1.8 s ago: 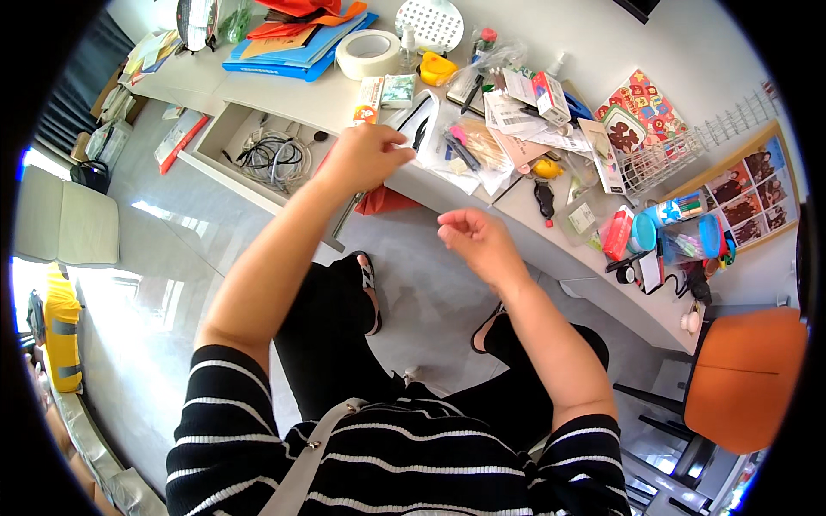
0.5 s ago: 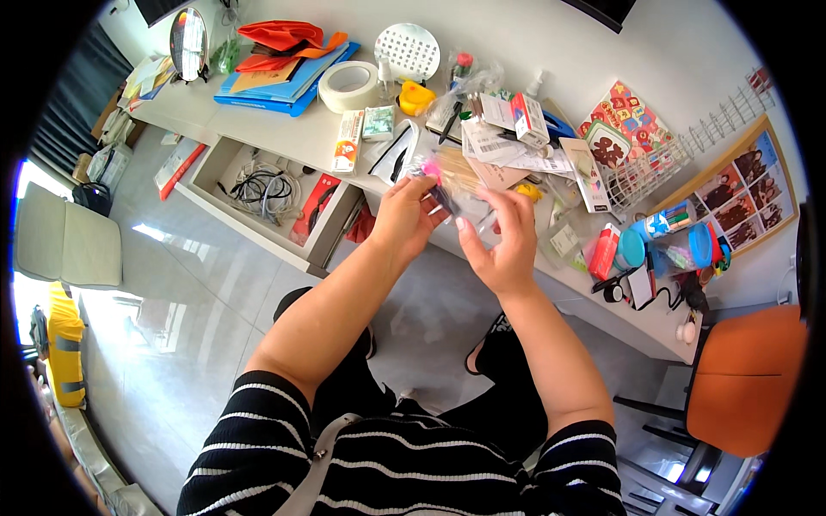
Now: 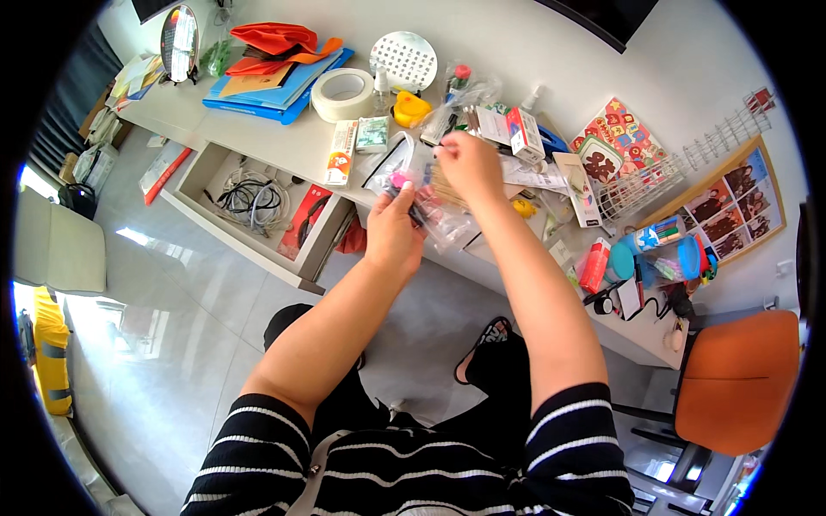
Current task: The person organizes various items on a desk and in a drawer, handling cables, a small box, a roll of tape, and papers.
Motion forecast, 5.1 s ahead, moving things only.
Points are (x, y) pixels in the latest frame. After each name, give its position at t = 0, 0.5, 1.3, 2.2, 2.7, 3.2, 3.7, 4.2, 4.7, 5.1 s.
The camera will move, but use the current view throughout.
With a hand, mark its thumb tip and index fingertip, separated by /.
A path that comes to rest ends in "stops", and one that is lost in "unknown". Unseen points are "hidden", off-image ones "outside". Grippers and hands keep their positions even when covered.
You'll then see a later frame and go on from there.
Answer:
bunch of pens with clear plastic bag: (418, 210) (426, 204) (437, 198) (449, 197) (451, 194) (449, 201) (448, 200) (421, 188) stops
small red and white box: (524, 133) (524, 133) (542, 135) (582, 172) stops
green and white note paper: (493, 125) (493, 125) (493, 125) (493, 125) (493, 125) (493, 125) (493, 125) (484, 132) (519, 143) (517, 228)
left hand: (410, 183)/(410, 183) (419, 167)/(425, 176) (440, 182)/(440, 174) (455, 185)/(458, 178) (454, 181)/(463, 172) (452, 185)/(462, 182) (447, 170)/(463, 181) (422, 163)/(429, 167) (421, 163)/(429, 166) (430, 167)/(435, 169)
right hand: (435, 149)/(446, 144) (451, 170)/(457, 168) (544, 153)/(564, 137) (525, 170)/(525, 151) (528, 175)/(515, 157) (541, 161)/(533, 148) (464, 217)/(444, 204) (494, 146)/(492, 133) (540, 153)/(539, 152) (538, 240)/(534, 239)

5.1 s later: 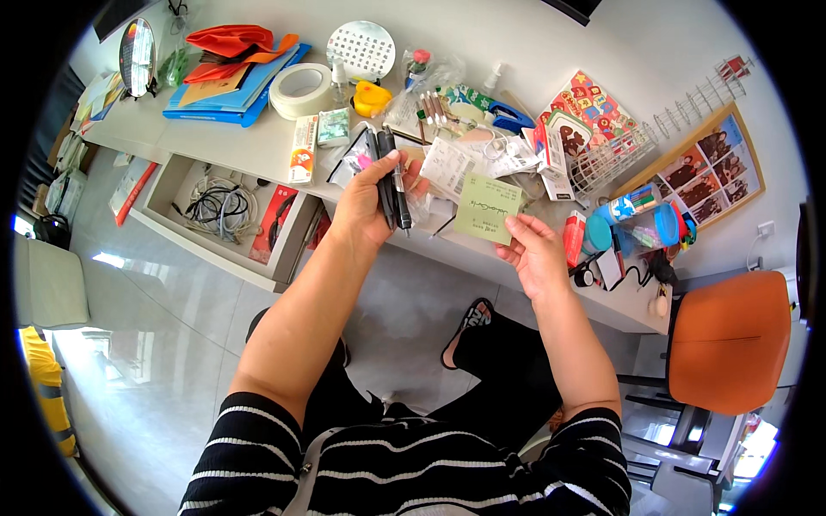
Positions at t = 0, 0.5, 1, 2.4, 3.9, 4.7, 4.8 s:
bunch of pens with clear plastic bag: (388, 179) (383, 183) (381, 181) (391, 195) (374, 209) (380, 212) (382, 214)
green and white note paper: (488, 208) (498, 158) (446, 171) (457, 173) stops
left hand: (394, 154)/(399, 156) (388, 159)/(396, 159) (382, 154)/(389, 154) (397, 166)/(402, 169) (375, 182)/(389, 177) (391, 197)/(395, 181) (396, 200)/(399, 183)
right hand: (511, 217)/(506, 217) (512, 175)/(515, 167) (461, 174)/(466, 162) (492, 179)/(497, 162) (463, 223)/(456, 225) (440, 204)/(442, 211) (435, 208)/(440, 214)

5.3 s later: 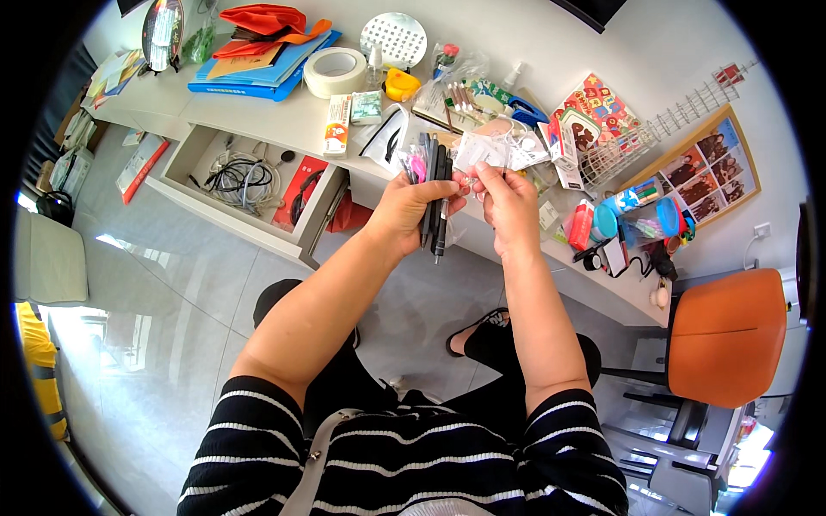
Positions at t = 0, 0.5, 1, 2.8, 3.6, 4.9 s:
bunch of pens with clear plastic bag: (434, 188) (386, 164) (280, 143) (407, 154) (398, 153) (397, 156)
left hand: (454, 184)/(450, 171) (400, 146)/(395, 137) (282, 116)/(273, 114) (417, 136)/(420, 132) (407, 131)/(404, 132) (403, 128)/(403, 131)
right hand: (480, 167)/(474, 175) (461, 169)/(458, 172) (319, 190)/(320, 195) (448, 171)/(453, 171) (461, 107)/(473, 103) (481, 184)/(486, 158)

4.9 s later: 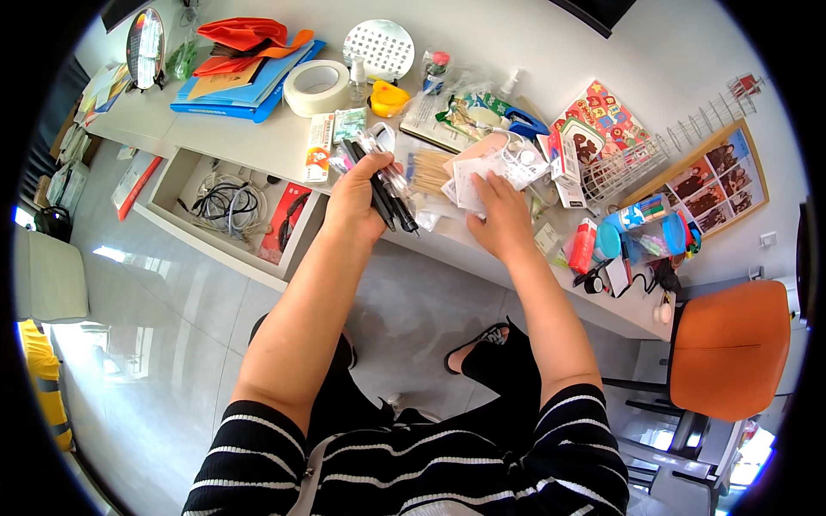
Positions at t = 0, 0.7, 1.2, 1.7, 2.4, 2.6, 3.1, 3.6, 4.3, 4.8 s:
bunch of pens with clear plastic bag: (381, 184) (387, 186) (385, 183) (398, 183) (419, 186) (392, 178) (343, 164) (366, 168) (406, 186) (419, 189)
white charging cable: (521, 156) (510, 139) (501, 151) (485, 171) (468, 243) (476, 213) (470, 168) (491, 202) (467, 253) (442, 264)
left hand: (386, 154)/(387, 155) (392, 158)/(392, 158) (392, 151)/(393, 155) (424, 159)/(415, 156) (455, 198)/(439, 171) (429, 173)/(413, 156) (350, 130)/(349, 129) (402, 151)/(385, 136) (446, 187)/(425, 162) (456, 203)/(436, 168)
right hand: (475, 207)/(480, 179) (503, 136)/(505, 128) (501, 121)/(501, 116) (500, 136)/(480, 128) (476, 201)/(459, 197) (504, 194)/(497, 178) (576, 210)/(583, 199) (575, 212)/(570, 200) (498, 193)/(497, 174) (460, 208)/(463, 184)

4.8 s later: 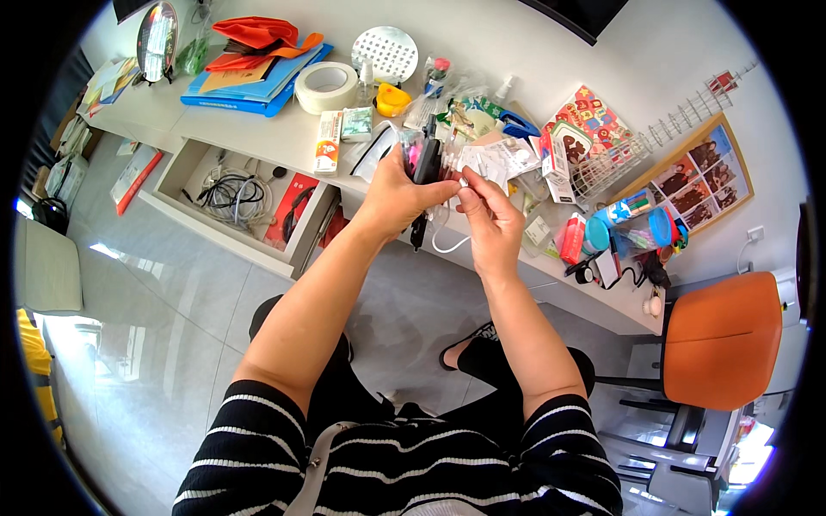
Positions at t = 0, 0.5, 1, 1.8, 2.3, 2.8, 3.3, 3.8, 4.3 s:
bunch of pens with clear plastic bag: (425, 175) (371, 170) (318, 169) (312, 167) (318, 169) (380, 185) (402, 182) stops
green and white note paper: (483, 164) (483, 164) (483, 164) (483, 164) (483, 164) (475, 167) (480, 177) (480, 187) (480, 187)
white printed receipt: hidden hidden hidden hidden hidden (455, 174) (460, 187) stops
white charging cable: (445, 241) (424, 191) (329, 124) (304, 110) (314, 107) (321, 108) stops
pale pink card: hidden hidden hidden hidden hidden (488, 139) (478, 147) stops
white barcode label: hidden hidden hidden hidden hidden (518, 155) (515, 156) (497, 161) (503, 158)
left hand: (458, 187)/(439, 158) (384, 139)/(376, 138) (310, 137)/(311, 141) (307, 136)/(303, 143) (318, 138)/(316, 141) (393, 156)/(389, 157) (418, 163)/(412, 163) (422, 162)/(417, 163) (424, 158)/(417, 160)
right hand: (461, 193)/(464, 173) (432, 134)/(430, 125) (329, 94)/(325, 91) (300, 106)/(301, 95) (350, 116)/(350, 96) (448, 202)/(474, 153) (474, 207)/(474, 172) (502, 154)/(504, 138) (509, 146)/(510, 135)

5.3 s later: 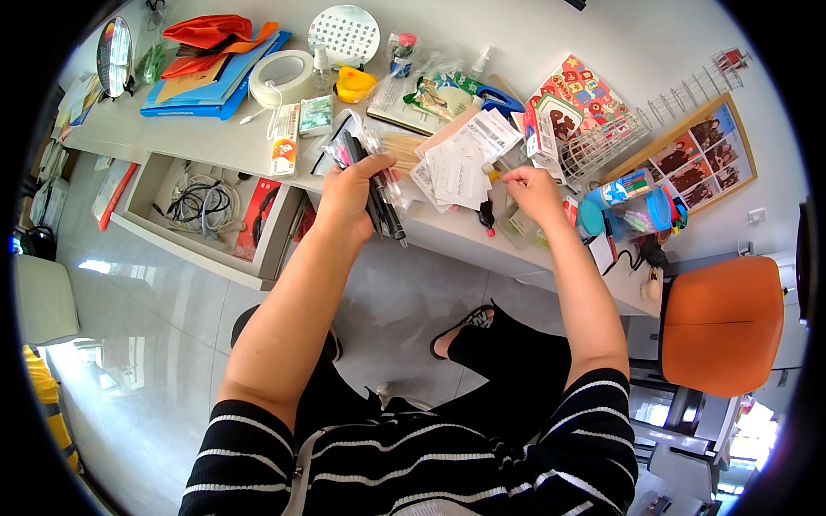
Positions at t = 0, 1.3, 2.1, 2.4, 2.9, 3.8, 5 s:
green and white note paper: (458, 174) (458, 174) (458, 174) (458, 174) (458, 174) (482, 145) (484, 157)
white printed receipt: (429, 184) (429, 184) (429, 184) (429, 184) (429, 184) (429, 184) (477, 191)
right hand: (508, 183)/(505, 177) (401, 355)/(405, 356) (492, 177)/(493, 171) (505, 165)/(506, 158) (458, 219)/(453, 221) (510, 154)/(510, 163) (509, 159)/(518, 173)

